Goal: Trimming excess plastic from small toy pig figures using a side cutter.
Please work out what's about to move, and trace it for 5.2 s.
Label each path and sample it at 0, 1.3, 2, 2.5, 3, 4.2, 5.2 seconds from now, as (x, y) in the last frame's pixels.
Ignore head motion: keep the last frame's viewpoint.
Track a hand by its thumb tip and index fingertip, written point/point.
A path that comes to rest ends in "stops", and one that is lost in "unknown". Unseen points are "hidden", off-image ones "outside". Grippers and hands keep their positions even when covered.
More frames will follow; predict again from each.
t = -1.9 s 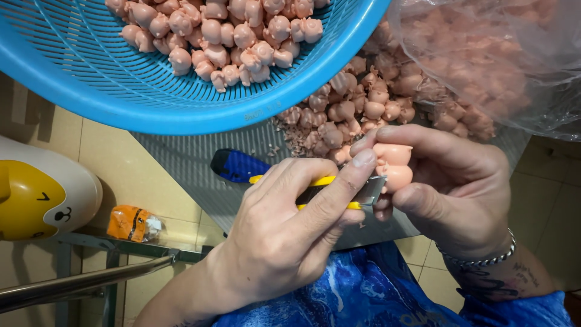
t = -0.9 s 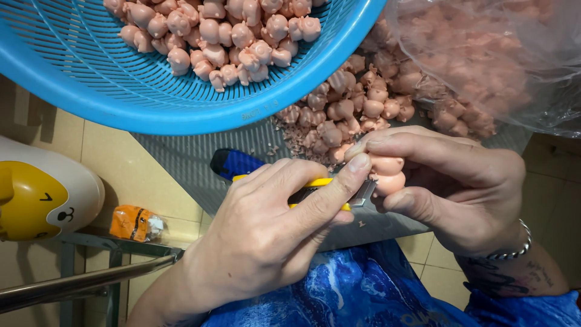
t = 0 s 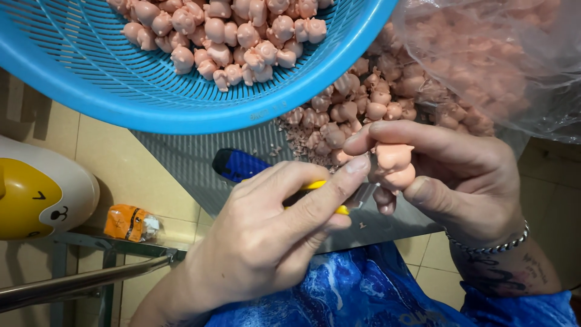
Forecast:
yellow utility knife: (329, 195) (318, 198) (319, 197) (318, 195) (315, 194) (285, 182) (345, 182)
pink toy pig: (395, 165) (382, 169) (382, 169) (380, 168) (379, 169) hidden hidden
left hand: (344, 221)/(361, 166) (351, 214)/(360, 159) (343, 213)/(361, 160) (338, 212)/(358, 159) (342, 215)/(357, 161) (306, 202)/(293, 130) (359, 201)/(354, 146)
right hand: (408, 187)/(381, 127) (391, 198)/(375, 137) (390, 195)/(373, 136) (391, 192)/(372, 135) (390, 194)/(369, 135) (342, 147)/(333, 124) (391, 183)/(403, 134)

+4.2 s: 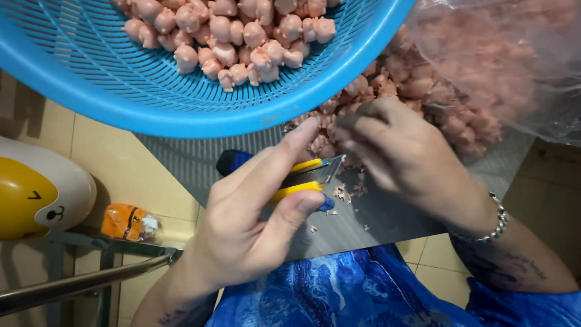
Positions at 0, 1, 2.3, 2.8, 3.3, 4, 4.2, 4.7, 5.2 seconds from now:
yellow utility knife: (298, 179) (358, 181) (355, 181) (349, 185) (344, 187) (342, 185) (353, 189) (302, 178) (313, 174)
pink toy pig: hidden (397, 146) (399, 166) (409, 160) (407, 166) (399, 167) (401, 160) hidden hidden
left hand: (319, 199)/(307, 128) (371, 200)/(368, 144) (376, 199)/(379, 154) (377, 207)/(386, 161) (373, 210)/(390, 168) (365, 209)/(382, 169) (360, 208)/(375, 165) (314, 191)/(306, 132) (326, 191)/(324, 135)
right hand: (351, 146)/(343, 123) (401, 183)/(414, 134) (391, 195)/(408, 146) (437, 178)/(416, 132) (434, 180)/(412, 135) (402, 188)/(403, 146) (422, 173)/(405, 131) (404, 101)/(400, 74) (367, 181)/(360, 137)

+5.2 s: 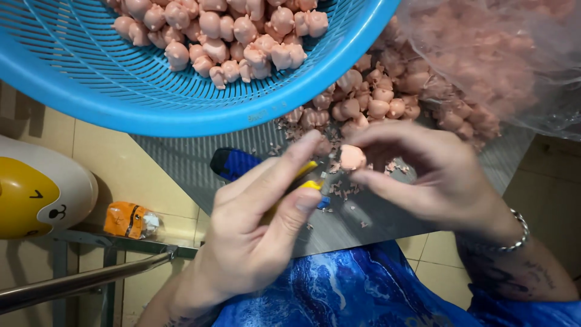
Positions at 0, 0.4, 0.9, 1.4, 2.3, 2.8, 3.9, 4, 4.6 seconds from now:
yellow utility knife: (301, 180) (340, 194) (335, 193) (330, 187) (325, 195) (323, 193) (334, 192) (339, 190) (307, 179)
pink toy pig: (352, 158) (380, 162) (388, 169) (388, 179) (389, 162) (389, 161) (388, 155) (399, 149) hidden
left hand: (315, 198)/(312, 139) (348, 214)/(351, 164) (356, 214)/(361, 170) (357, 206)/(361, 165) (356, 214)/(371, 174) (351, 213)/(369, 171) (348, 207)/(355, 170) (346, 208)/(349, 165) (317, 198)/(314, 141)
right hand: (361, 183)/(353, 138) (387, 203)/(380, 132) (380, 198)/(385, 144) (381, 197)/(393, 151) (418, 164)/(385, 128) (414, 172)/(396, 128) (412, 164)/(388, 116) (423, 154)/(392, 103) (408, 158)/(402, 129)

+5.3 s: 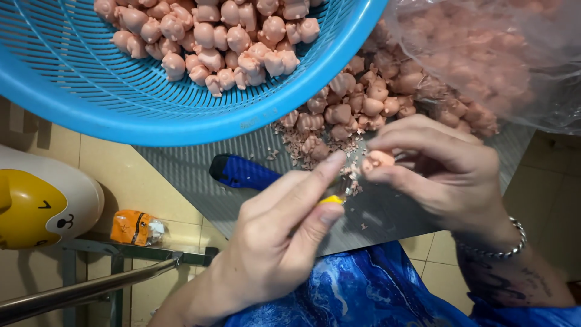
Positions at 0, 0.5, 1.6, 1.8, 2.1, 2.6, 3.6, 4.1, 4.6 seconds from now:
yellow utility knife: (331, 195) (336, 198) (341, 198) (338, 196) (335, 196) (318, 199) (332, 197) (340, 196) (326, 199)
pink toy pig: (378, 163) (380, 166) (376, 176) (385, 153) (385, 164) (386, 177) (381, 170) (397, 160) (391, 168)
left hand: (338, 210)/(338, 158) (346, 218)/(341, 166) (352, 212)/(346, 168) (348, 209)/(342, 159) (358, 215)/(358, 173) (352, 220)/(359, 180) (340, 215)/(349, 174) (361, 217)/(354, 153) (364, 222)/(359, 161)
right hand: (373, 176)/(372, 143) (380, 194)/(383, 129) (367, 194)/(379, 154) (398, 171)/(392, 120) (411, 169)/(382, 129) (407, 179)/(380, 147) (396, 170)/(375, 141) (417, 152)/(394, 130) (411, 163)/(382, 144)

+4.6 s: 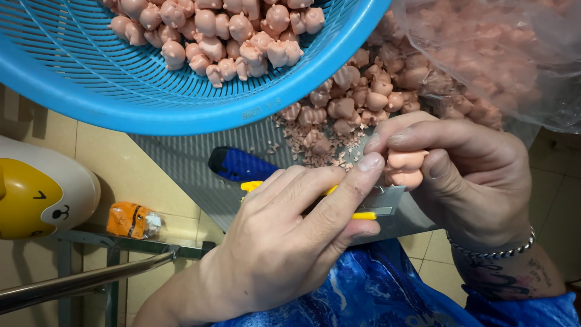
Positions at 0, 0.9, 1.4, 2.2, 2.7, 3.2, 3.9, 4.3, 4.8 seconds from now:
yellow utility knife: (338, 200) (327, 196) (293, 181) (330, 181) (346, 188) (340, 186) (341, 185) (330, 188) (326, 195)
pink toy pig: hidden hidden hidden (370, 147) (394, 155) (393, 163) (401, 145) (399, 157) (399, 168)
left hand: (377, 225)/(375, 160) (357, 217)/(335, 145) (319, 202)/(292, 135) (340, 200)/(337, 146) (361, 207)/(361, 156) (360, 207)/(365, 166) (356, 201)/(361, 157) (365, 210)/(374, 169) (360, 218)/(379, 178)
right hand: (427, 163)/(396, 142) (425, 153)/(398, 120) (380, 89)/(372, 82) (385, 162)/(378, 126) (385, 186)/(390, 116) (379, 196)/(383, 137) (417, 159)/(404, 111) (427, 159)/(397, 123) (430, 171)/(394, 135)

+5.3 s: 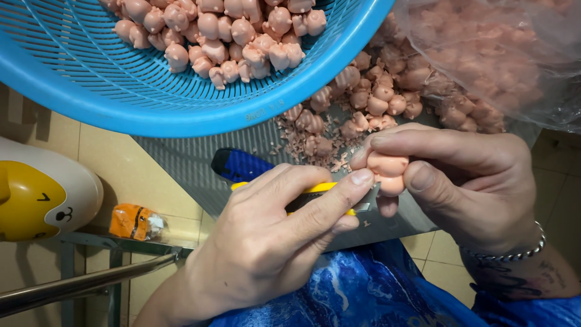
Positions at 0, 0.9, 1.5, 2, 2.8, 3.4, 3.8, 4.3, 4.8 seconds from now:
yellow utility knife: (314, 197) (335, 199) (309, 182) (316, 178) (355, 186) (358, 190) (355, 188) (334, 190) (330, 193)
pink toy pig: (389, 172) (397, 157) (285, 29) stops
pink toy pig: (318, 146) (318, 146) (352, 137) (374, 131) (407, 154) (403, 162) (403, 155) (400, 158) (398, 166)
left hand: (345, 223)/(366, 181) (352, 217)/(354, 175) (317, 197)/(311, 150) (322, 194)/(322, 150) (368, 203)/(371, 163) (368, 206)/(367, 170) (361, 203)/(365, 161) (367, 208)/(376, 168) (362, 216)/(377, 173)
right hand: (409, 175)/(381, 142) (421, 158)/(391, 112) (335, 163)/(326, 132) (376, 145)/(359, 107) (387, 186)/(398, 127) (382, 189)/(394, 133) (398, 184)/(395, 121) (429, 156)/(388, 123) (426, 171)/(394, 127)

